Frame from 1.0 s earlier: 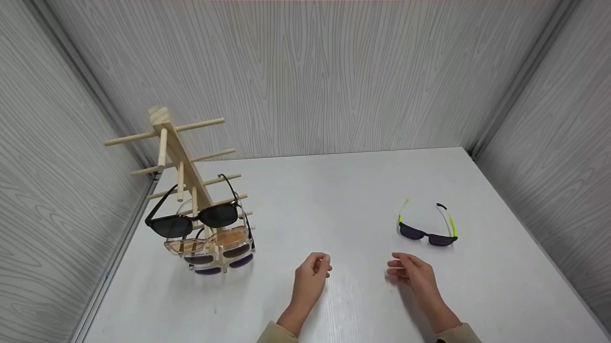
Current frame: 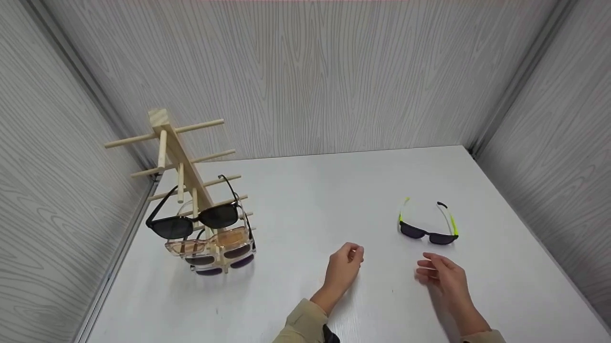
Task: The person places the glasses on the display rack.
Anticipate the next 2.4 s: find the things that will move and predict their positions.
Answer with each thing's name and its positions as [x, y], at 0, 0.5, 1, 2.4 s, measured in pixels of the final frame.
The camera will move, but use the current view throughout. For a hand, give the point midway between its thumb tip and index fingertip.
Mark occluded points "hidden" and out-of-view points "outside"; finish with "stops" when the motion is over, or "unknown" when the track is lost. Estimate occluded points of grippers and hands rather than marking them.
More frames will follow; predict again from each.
left hand: [359, 244] [371, 239] [376, 233] [396, 222]
right hand: [424, 248] [441, 247] [449, 245] [454, 236]

